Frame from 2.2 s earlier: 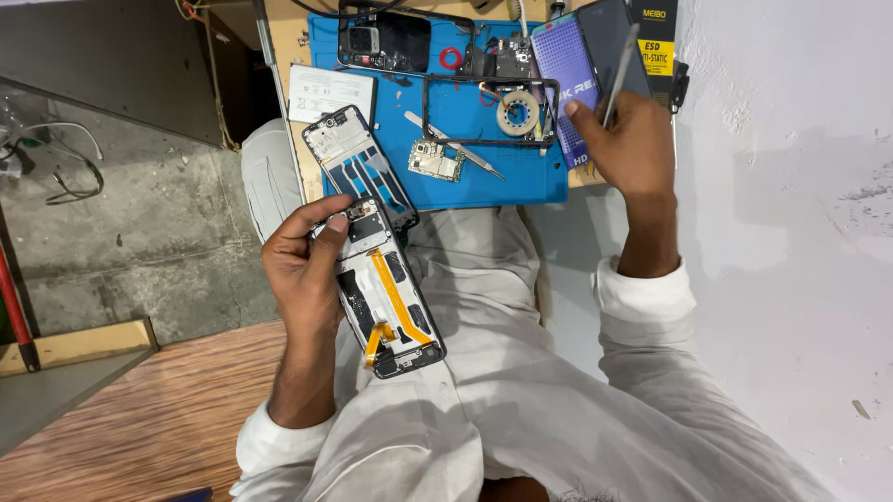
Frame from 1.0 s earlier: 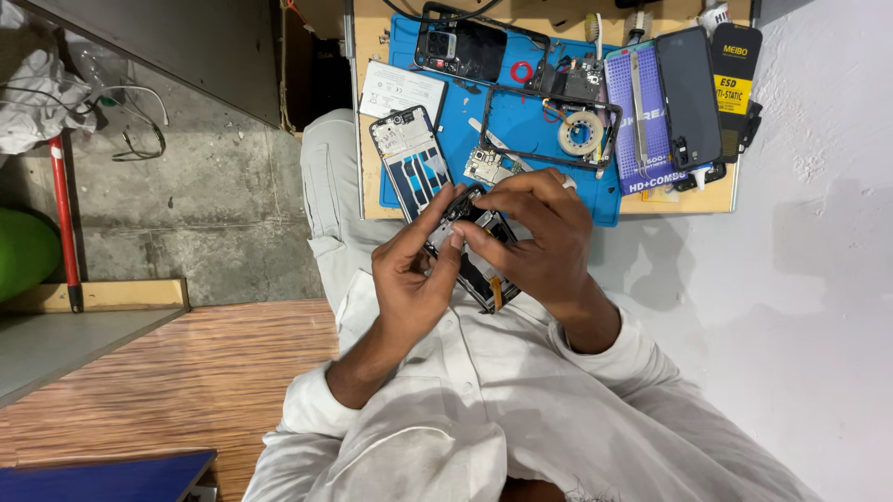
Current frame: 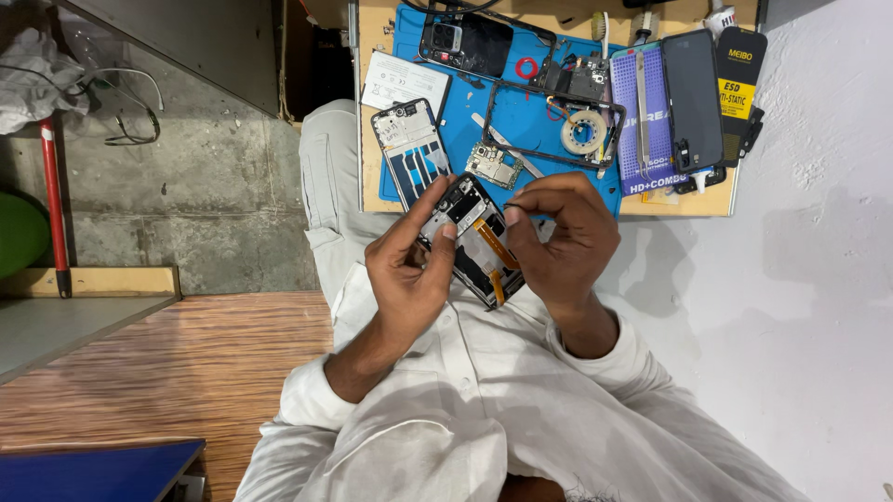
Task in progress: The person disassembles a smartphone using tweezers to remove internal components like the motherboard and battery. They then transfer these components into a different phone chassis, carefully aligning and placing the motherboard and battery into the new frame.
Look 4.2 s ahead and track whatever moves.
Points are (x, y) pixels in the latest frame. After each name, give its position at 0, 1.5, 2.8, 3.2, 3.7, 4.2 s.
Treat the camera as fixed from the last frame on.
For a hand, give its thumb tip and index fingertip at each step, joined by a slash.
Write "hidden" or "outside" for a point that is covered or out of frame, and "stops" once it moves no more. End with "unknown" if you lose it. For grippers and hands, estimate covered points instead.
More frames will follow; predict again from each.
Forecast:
phone chassis with orange flex cables: (477, 243) (540, 145) (547, 129) stops
tiny black and silver phone component: (509, 205) (597, 178) (571, 178) (560, 178) (556, 188) (551, 192)
left hand: (451, 228)/(439, 181) (514, 107)/(510, 67) (562, 187)/(566, 165) (545, 185)/(546, 179) (544, 196)/(543, 189) (537, 202)/(537, 198)
right hand: (507, 207)/(517, 205) (615, 180)/(602, 177) (589, 175)/(579, 179) (577, 181)/(578, 171) (562, 187)/(575, 182) (579, 181)/(575, 178)

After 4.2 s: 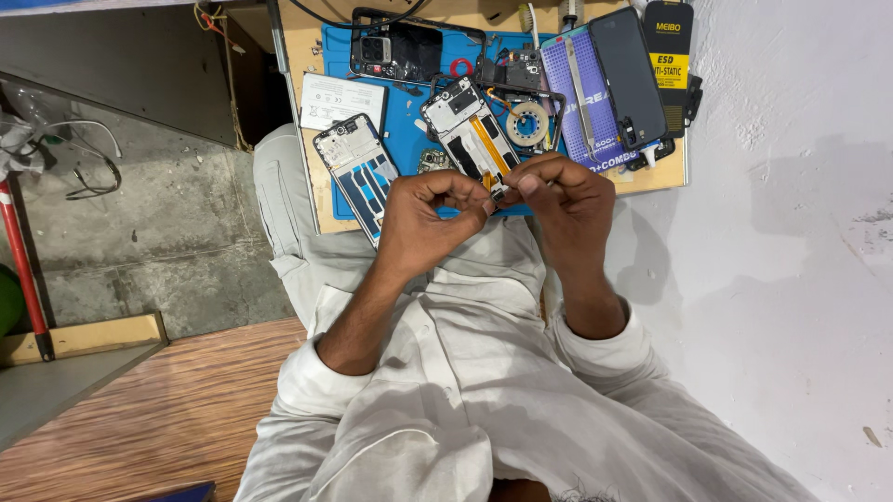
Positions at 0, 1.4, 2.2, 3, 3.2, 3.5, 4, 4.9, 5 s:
tiny black and silver phone component: (498, 194) (490, 204) (474, 217) (466, 221) (456, 225) (453, 215) (459, 227) (468, 263) (469, 264)
left hand: (486, 206)/(485, 201) (477, 210)/(478, 205) (468, 214)/(468, 211) (458, 226)/(458, 223) (450, 224)/(450, 221) (443, 217)/(446, 212) (444, 226)/(449, 226) (459, 266)/(467, 264) (460, 265)/(468, 266)
right hand: (523, 179)/(518, 177) (500, 192)/(500, 190) (538, 175)/(532, 185) (474, 213)/(480, 212) (515, 190)/(520, 199) (488, 226)/(489, 209) (472, 237)/(466, 211) (469, 275)/(474, 252) (469, 275)/(474, 252)

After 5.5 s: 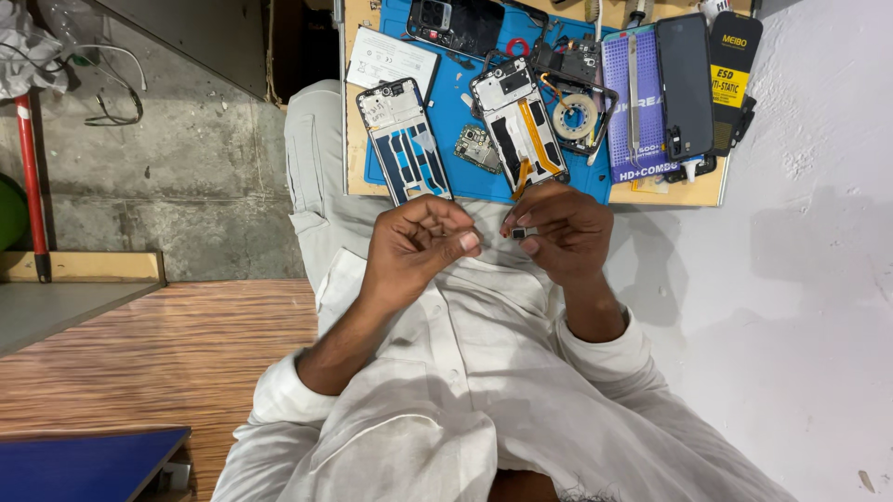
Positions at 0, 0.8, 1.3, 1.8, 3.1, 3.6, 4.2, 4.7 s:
tiny black and silver phone component: (520, 233) (496, 249) (520, 232) (513, 234) (453, 132) hidden hidden hidden
left hand: (466, 237)/(468, 230) (488, 244)/(488, 225) (440, 224)/(451, 217) (474, 238)/(482, 223) (378, 183)/(348, 154) (405, 164)/(356, 100) (407, 166)/(363, 105) (406, 167)/(363, 105)
right hand: (525, 244)/(528, 219) (493, 265)/(503, 243) (525, 239)/(527, 217) (520, 245)/(520, 221) (453, 142)/(459, 130) (394, 94)/(399, 83) (396, 94)/(398, 81) (396, 93)/(404, 68)

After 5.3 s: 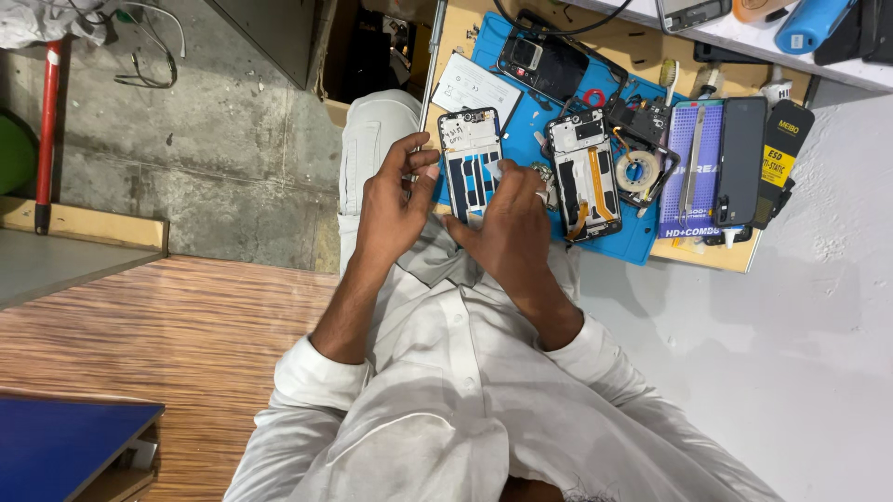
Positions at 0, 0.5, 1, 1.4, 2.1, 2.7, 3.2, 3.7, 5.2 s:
phone chassis with blue adhesive strips: (473, 167) (485, 176) (492, 223) (489, 228) (486, 252) (497, 285) (496, 287) (494, 296) (490, 288)
left hand: (433, 168)/(425, 134) (435, 162)/(425, 125) (479, 177)/(478, 149) (475, 182)/(473, 157) (476, 201)/(472, 177) (500, 256)/(497, 220) (505, 259)/(504, 222) (503, 256)/(502, 214) (483, 228)/(479, 185)
right hand: (449, 223)/(503, 164) (467, 232)/(524, 178) (482, 275)/(537, 224) (481, 282)/(535, 232) (491, 288)/(547, 211) (521, 249)/(565, 188) (518, 250)/(554, 194) (515, 247)/(549, 196) (507, 265)/(518, 211)

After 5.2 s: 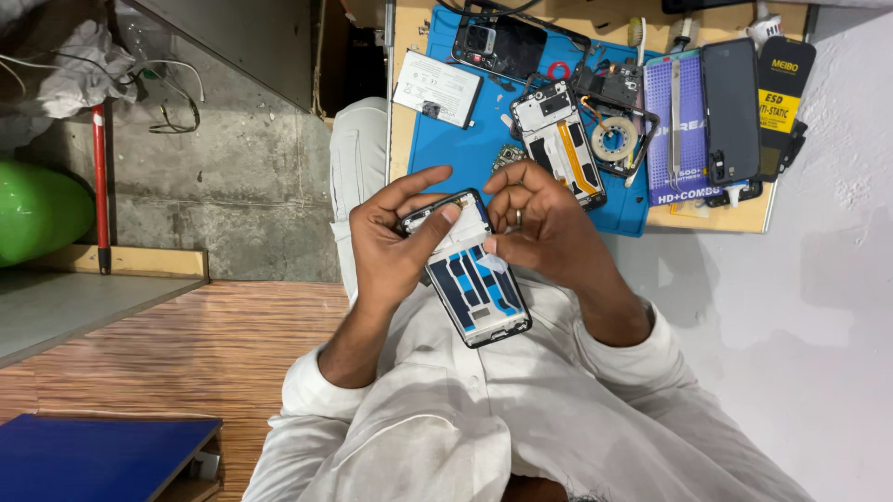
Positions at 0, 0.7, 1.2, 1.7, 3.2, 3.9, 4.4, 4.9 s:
phone chassis with blue adhesive strips: (467, 269) (464, 268) (478, 260) (473, 246) (477, 265) (472, 262) (456, 233) (452, 237)
left hand: (454, 211)/(446, 170) (449, 205)/(436, 155) (422, 192)/(436, 155) (463, 250)/(434, 157) (466, 268)/(441, 171) (456, 259)/(428, 161) (438, 234)/(400, 152) (438, 236)/(405, 158)
right hand: (485, 245)/(490, 191) (482, 248)/(490, 194) (496, 227)/(504, 178) (505, 194)/(522, 144) (494, 189)/(520, 142) (513, 196)/(531, 141) (489, 238)/(500, 205) (477, 233)/(478, 217)

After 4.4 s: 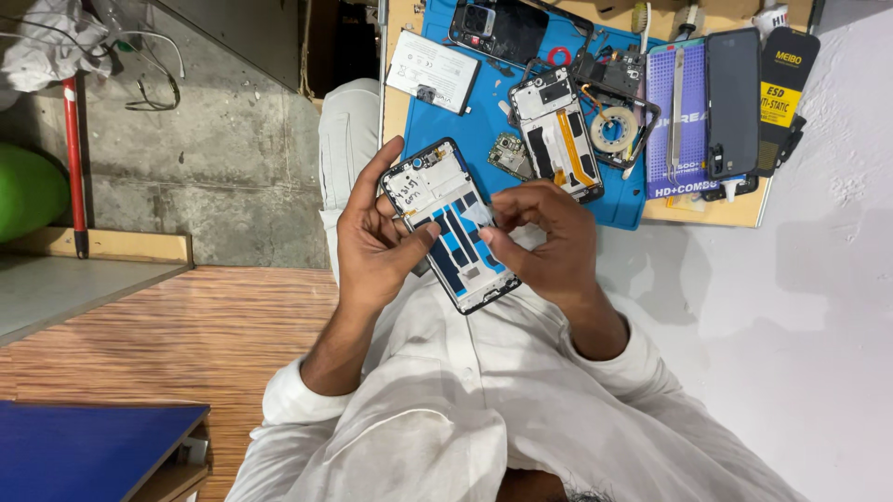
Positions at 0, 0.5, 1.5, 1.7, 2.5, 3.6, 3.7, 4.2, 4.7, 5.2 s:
phone chassis with orange flex cables: (557, 135) (557, 135) (557, 135) (557, 135) (557, 135) (573, 127) (596, 116) (610, 99) stops
phone chassis with blue adhesive strips: (452, 226) (448, 229) (419, 206) (420, 205) (418, 204) (422, 200) (422, 201) (419, 198) (404, 210) (412, 215)
left hand: (433, 226)/(393, 141) (433, 229)/(399, 147) (402, 208)/(358, 139) (407, 208)/(361, 138) (402, 209)/(356, 139) (407, 206)/(362, 137) (408, 205)/(363, 135) (403, 204)/(355, 137) (382, 205)/(360, 128) (386, 204)/(379, 131)
right hand: (485, 230)/(497, 197) (473, 226)/(474, 209) (651, 140)/(659, 136) (636, 143)/(645, 142) (569, 188)/(602, 146) (557, 182)/(622, 119) (574, 171)/(644, 111) (538, 193)/(568, 152) (522, 194)/(537, 151) (525, 198)/(537, 157)

